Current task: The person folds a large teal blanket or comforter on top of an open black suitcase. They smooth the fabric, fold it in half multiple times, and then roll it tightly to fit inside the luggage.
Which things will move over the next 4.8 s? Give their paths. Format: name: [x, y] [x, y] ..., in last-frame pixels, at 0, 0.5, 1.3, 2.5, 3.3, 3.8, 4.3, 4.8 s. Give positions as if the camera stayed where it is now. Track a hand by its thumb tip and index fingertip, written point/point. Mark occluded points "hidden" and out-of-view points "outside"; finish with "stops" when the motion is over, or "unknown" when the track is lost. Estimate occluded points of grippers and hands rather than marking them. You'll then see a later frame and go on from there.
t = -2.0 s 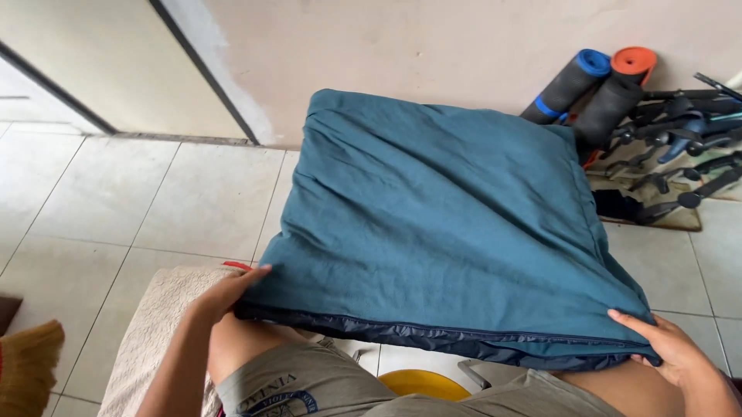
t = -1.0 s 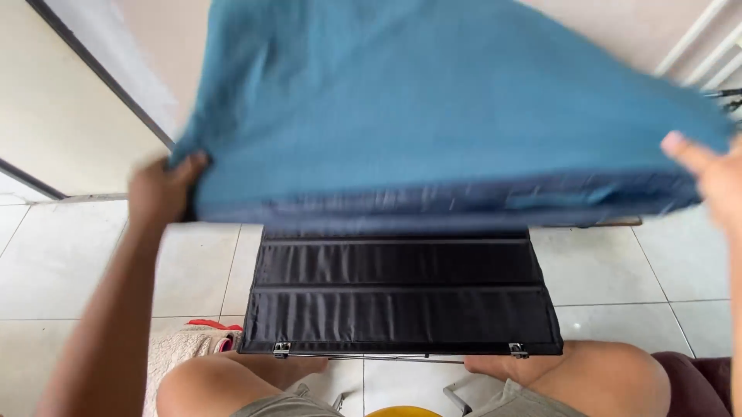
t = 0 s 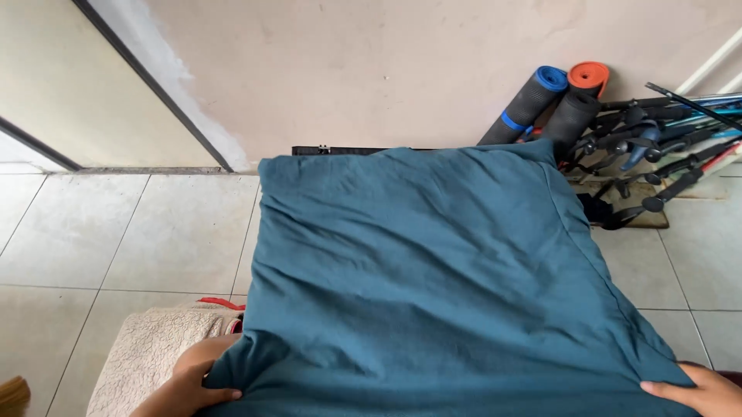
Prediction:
teal blanket with navy lining: [429, 284] [423, 246] [405, 226] [413, 232] [410, 219] [412, 246] [419, 265] [414, 261]
left hand: [244, 392]/[230, 366] [302, 263]/[268, 256] [258, 259]/[250, 257] [305, 179]/[315, 139] [305, 175]/[288, 161] [292, 294]/[275, 264] [280, 352]/[251, 325] [274, 306]/[268, 310]
right hand: [636, 377]/[634, 376] [343, 218]/[341, 196] [308, 132]/[319, 125] [532, 185]/[542, 157] [498, 165]/[512, 150] [555, 254]/[586, 249] [600, 335]/[613, 325] [579, 321]/[578, 326]

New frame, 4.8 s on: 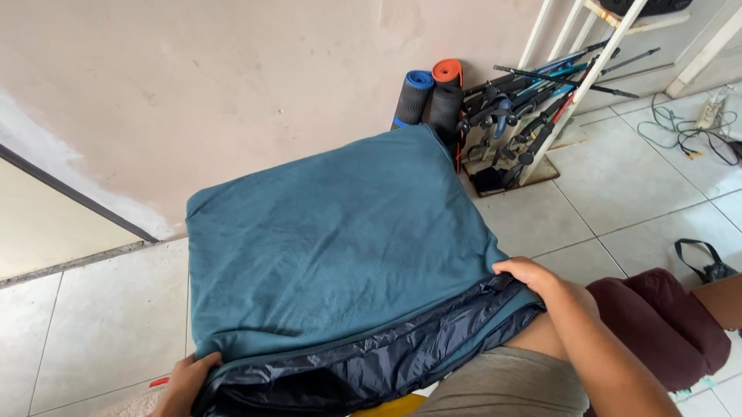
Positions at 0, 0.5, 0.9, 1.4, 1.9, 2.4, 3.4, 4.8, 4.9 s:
teal blanket with navy lining: [345, 269] [353, 278] [356, 256] [310, 142] [345, 250] [337, 252] [338, 263] stops
left hand: [221, 358]/[217, 366] [224, 386]/[223, 400] [194, 324]/[206, 326] [64, 202]/[68, 187] [201, 338]/[174, 330] [201, 375]/[207, 350] [179, 374]/[183, 352] [191, 378]/[196, 349] [190, 380]/[195, 351]
right hand: [494, 273]/[496, 278] [505, 287]/[506, 284] [496, 222]/[492, 215] [531, 98]/[521, 54] [481, 246]/[489, 221] [486, 286]/[477, 260] [532, 248]/[532, 245] [505, 261]/[502, 246] [495, 254]/[492, 248]

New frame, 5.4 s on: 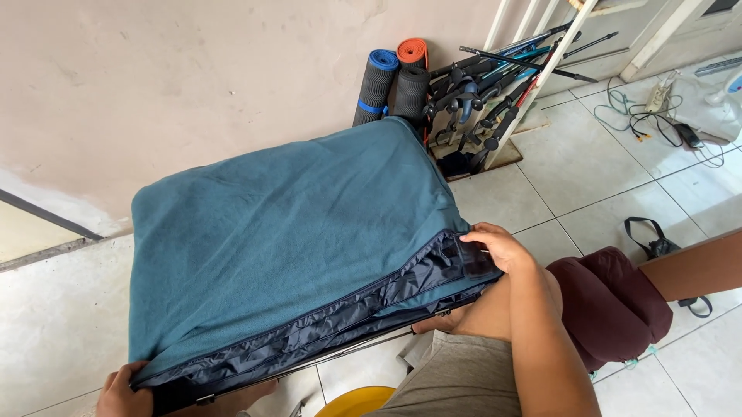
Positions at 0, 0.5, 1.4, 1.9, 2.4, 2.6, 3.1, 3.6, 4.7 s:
left hand: [141, 391]/[147, 359] [140, 393]/[147, 361] [98, 400]/[101, 378] [119, 407]/[112, 376] [140, 402]/[126, 366] [119, 407]/[113, 369] [102, 410]/[108, 374] [145, 409]/[117, 363] [76, 381]/[70, 351]
right hand: [460, 238]/[468, 237] [466, 223]/[463, 211] [460, 242]/[456, 236] [462, 240]/[463, 244] [455, 233]/[456, 238] [462, 227]/[462, 224] [481, 227]/[484, 227] [479, 222]/[496, 206] [470, 259]/[470, 258]

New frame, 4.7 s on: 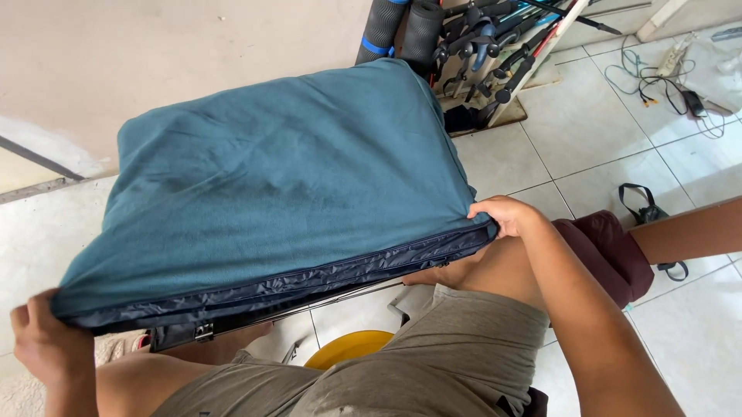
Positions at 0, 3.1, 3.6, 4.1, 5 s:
teal blanket with navy lining: [288, 195] [319, 191] [321, 190] [323, 188] [304, 190]
left hand: [64, 322]/[54, 293] [104, 312]/[105, 305] [126, 314]/[105, 305] [73, 340]/[63, 325] [123, 321]/[109, 330]

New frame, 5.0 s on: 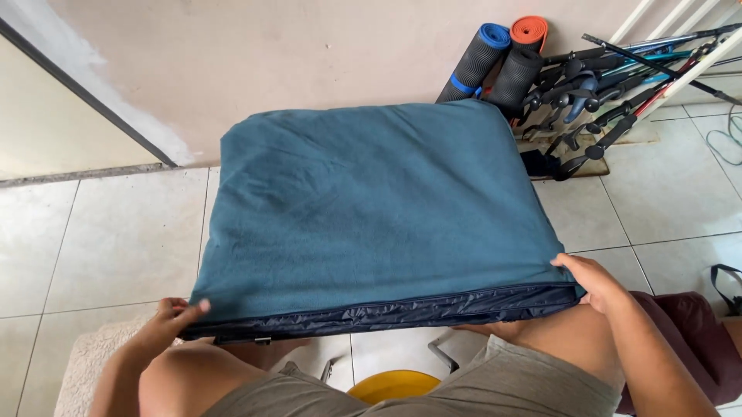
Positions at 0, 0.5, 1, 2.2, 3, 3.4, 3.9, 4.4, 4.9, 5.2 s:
teal blanket with navy lining: [380, 218] [388, 216] [393, 106] [382, 245] [391, 257] [381, 226] [373, 182] [371, 167] [371, 169] [370, 174]
left hand: [205, 307]/[189, 311] [208, 298]/[211, 300] [105, 176]/[101, 144] [185, 374]/[158, 320] [150, 396]/[154, 344] [121, 303]/[142, 277] [205, 162]/[194, 178] [190, 125]/[187, 139] [327, 147]/[324, 124] [298, 129]/[279, 122]
right hand: [550, 259]/[556, 263] [577, 245]/[573, 243] [669, 92]/[697, 61] [584, 291]/[590, 247] [624, 312]/[599, 291] [626, 234]/[602, 207] [506, 114]/[512, 120] [504, 81]/[511, 102] [375, 143]/[371, 119] [390, 119]/[407, 105]

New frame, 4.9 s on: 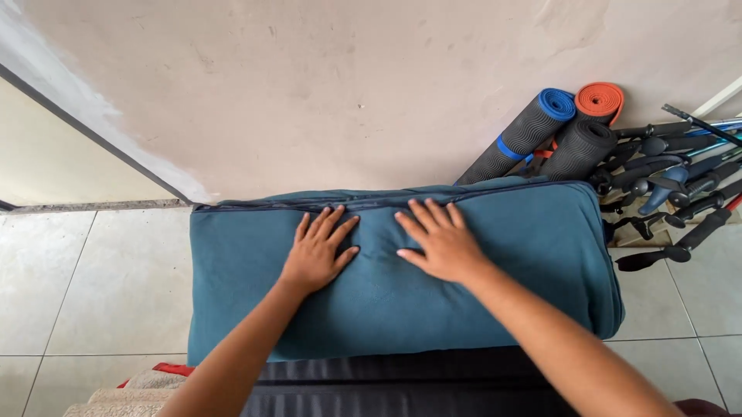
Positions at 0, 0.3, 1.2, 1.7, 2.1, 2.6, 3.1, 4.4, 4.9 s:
teal blanket with navy lining: [400, 273] [398, 267] [401, 304] [425, 378] [428, 370] [427, 370] [423, 357] [423, 371] [422, 361]
left hand: [350, 241]/[349, 212] [318, 208]/[298, 195] [266, 253]/[236, 258] [248, 288]/[221, 301] [384, 300]/[374, 266] [357, 300]/[333, 288] [323, 267]/[309, 280] [401, 283]/[391, 282] [404, 284]/[403, 269]
right hand: [407, 243]/[405, 212] [427, 209]/[446, 187] [506, 263]/[532, 244] [556, 302]/[596, 301] [428, 302]/[430, 264] [444, 298]/[455, 274] [507, 248]/[526, 270] [429, 295]/[437, 287] [434, 265]/[448, 269]

